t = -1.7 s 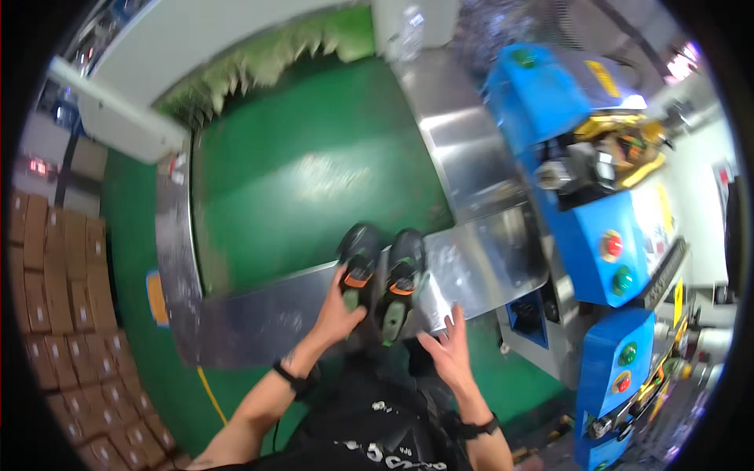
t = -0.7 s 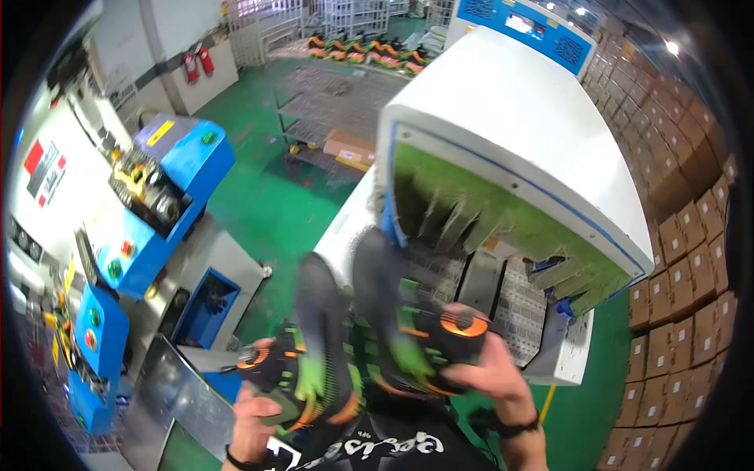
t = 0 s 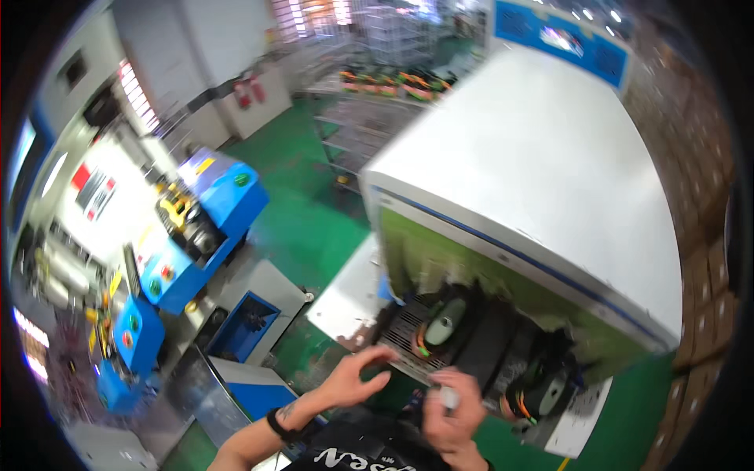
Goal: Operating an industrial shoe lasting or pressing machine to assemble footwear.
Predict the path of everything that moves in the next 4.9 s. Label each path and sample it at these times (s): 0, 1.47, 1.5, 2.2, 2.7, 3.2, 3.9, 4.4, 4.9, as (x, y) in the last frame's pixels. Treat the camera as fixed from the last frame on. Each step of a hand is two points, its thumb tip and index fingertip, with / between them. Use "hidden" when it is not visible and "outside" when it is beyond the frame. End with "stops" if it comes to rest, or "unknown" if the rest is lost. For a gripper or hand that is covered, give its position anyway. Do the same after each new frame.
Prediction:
black shoe with green and orange trim: hidden hidden hidden (234, 465) (152, 439) (187, 261) (241, 180) (192, 200) (195, 207)
black shoe with green and orange trim: hidden hidden hidden hidden (182, 204) (182, 204) (188, 208) (158, 292) (208, 362)
left hand: (387, 378)/(393, 352) outside outside outside (164, 456)/(158, 443) (172, 284)/(164, 288) (187, 193)/(185, 195) (173, 315)/(171, 317) (228, 394)/(232, 392)
right hand: (441, 395)/(442, 380) outside outside (225, 433)/(233, 429) (182, 435)/(170, 417) (211, 255)/(206, 253) (259, 181)/(262, 172) (195, 190)/(196, 192) (196, 204)/(197, 196)

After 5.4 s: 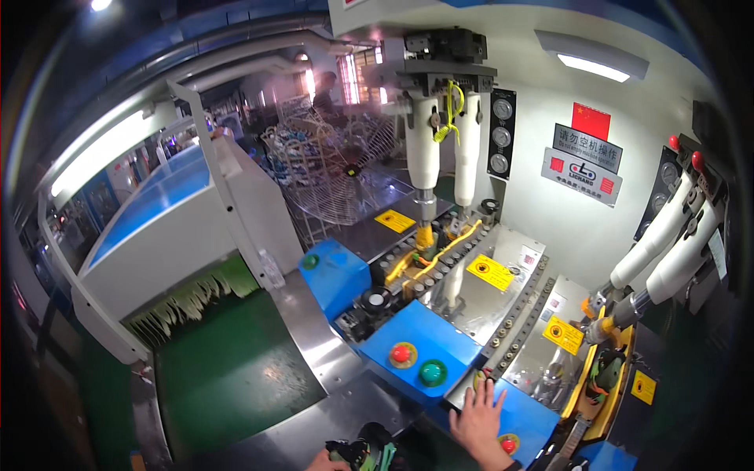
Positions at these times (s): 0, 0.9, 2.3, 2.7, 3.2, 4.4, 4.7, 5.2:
black shoe with green and orange trim: (365, 452) (295, 426) (289, 430) stops
black shoe with green and orange trim: hidden hidden (219, 327) (215, 409) (305, 415) (431, 272) stops
black shoe with green and orange trim: (425, 252) (425, 252) (425, 252) (425, 252) (425, 252) (305, 299) (281, 362) (341, 415)
left hand: (329, 464)/(326, 453) (302, 442)/(291, 427) (202, 417)/(193, 406) (214, 392)/(230, 407) (292, 425)/(316, 411) (245, 373)/(257, 362) (259, 369)/(263, 368) (338, 428)/(333, 409)
right hand: (452, 414)/(472, 389) (346, 466)/(348, 461) (228, 325)/(230, 315) (222, 424)/(202, 404) (320, 454)/(339, 427) (447, 271)/(449, 272) (438, 268)/(453, 270) (433, 261)/(452, 265)

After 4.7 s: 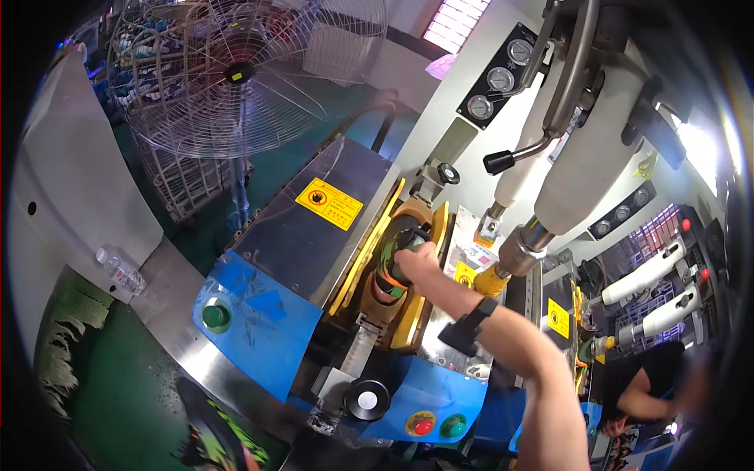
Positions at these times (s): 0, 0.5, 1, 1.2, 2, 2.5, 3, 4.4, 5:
black shoe with green and orange trim: (401, 256) (398, 256) (417, 270) stops
black shoe with green and orange trim: (218, 433) (329, 465) (327, 461) (326, 459) (323, 453) (323, 448) (321, 446) outside outside
left hand: (210, 467)/(208, 455) outside/(316, 463) (303, 401)/(281, 383) (298, 396)/(278, 380) outside/(301, 455) outside/(306, 451) outside/(306, 451) outside outside
right hand: (401, 253)/(418, 250) (395, 244)/(416, 243) (298, 386)/(303, 345) (296, 384)/(299, 345) (433, 454)/(443, 419) outside outside outside outside

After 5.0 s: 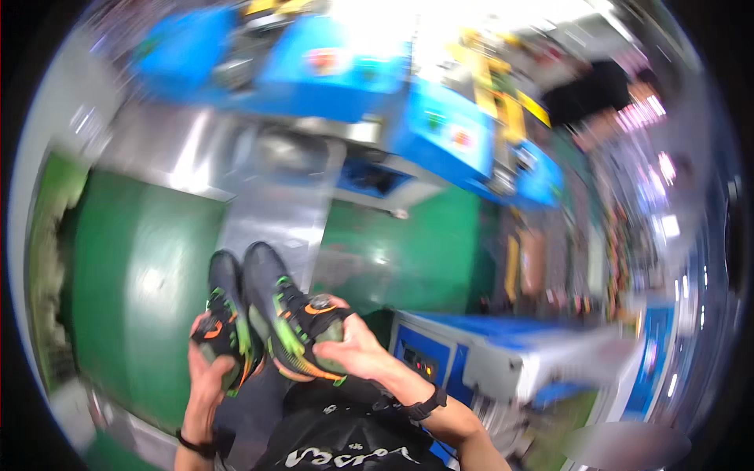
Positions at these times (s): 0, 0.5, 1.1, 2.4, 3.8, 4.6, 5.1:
black shoe with green and orange trim: (504, 80) (504, 80) (504, 80) (504, 80) (504, 80) (498, 83) (423, 125)
black shoe with green and orange trim: (229, 324) (492, 446) (538, 432) hidden hidden hidden hidden
black shoe with green and orange trim: (292, 316) outside outside hidden hidden hidden hidden
left hand: (233, 364)/(213, 316) (482, 456)/(498, 414) (514, 433)/(533, 420) (157, 382)/(145, 385) unknown
right hand: (320, 348)/(319, 301) outside outside (124, 385)/(118, 381) (407, 185)/(396, 173) (505, 62)/(506, 63) (533, 130)/(530, 114)

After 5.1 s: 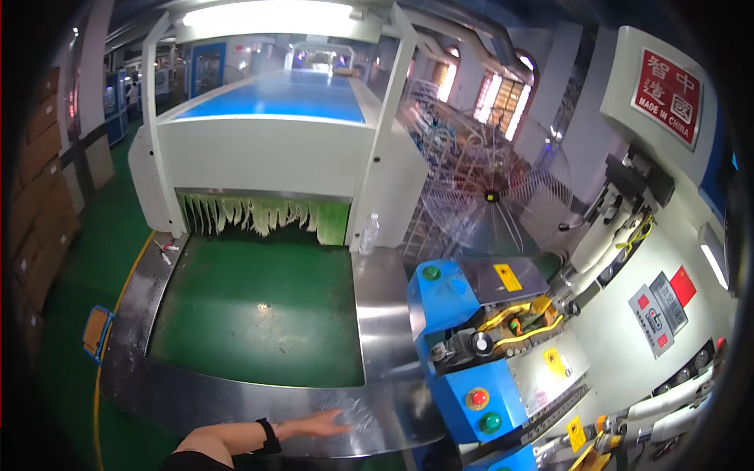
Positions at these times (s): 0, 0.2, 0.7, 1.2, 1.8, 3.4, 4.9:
black shoe with green and orange trim: outside (414, 460) (295, 415) (299, 410) (348, 400) hidden (341, 409)
black shoe with green and orange trim: (525, 320) (525, 320) (525, 320) (525, 320) (525, 320) (524, 302) (278, 400)
left hand: (348, 430)/(338, 411) (368, 392)/(387, 400) (242, 366)/(293, 357) (244, 376)/(290, 366) (283, 392)/(285, 382) (519, 306)/(526, 300) (265, 413)/(275, 392)
right hand: outside outside (350, 461)/(356, 429) (361, 462)/(372, 441) (346, 427)/(369, 411) outside (336, 430)/(355, 420)

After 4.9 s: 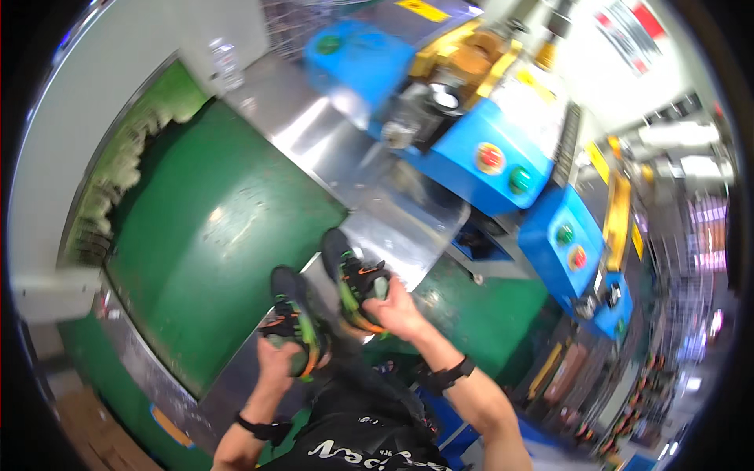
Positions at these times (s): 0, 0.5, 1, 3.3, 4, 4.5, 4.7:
black shoe with green and orange trim: (357, 280) outside outside hidden hidden hidden hidden
black shoe with green and orange trim: (295, 320) (459, 440) outside hidden hidden hidden hidden
black shoe with green and orange trim: hidden hidden hidden (176, 162) (184, 328) (393, 249) (442, 182)
left hand: (300, 349)/(284, 317) outside/(474, 429) outside (171, 314)/(159, 308) (174, 358)/(215, 328) (333, 268)/(366, 241) (368, 207)/(362, 191)
right hand: (372, 305)/(378, 272) outside outside (182, 169)/(183, 143) (273, 376)/(264, 299) (453, 306)/(457, 263) (504, 233)/(502, 195)

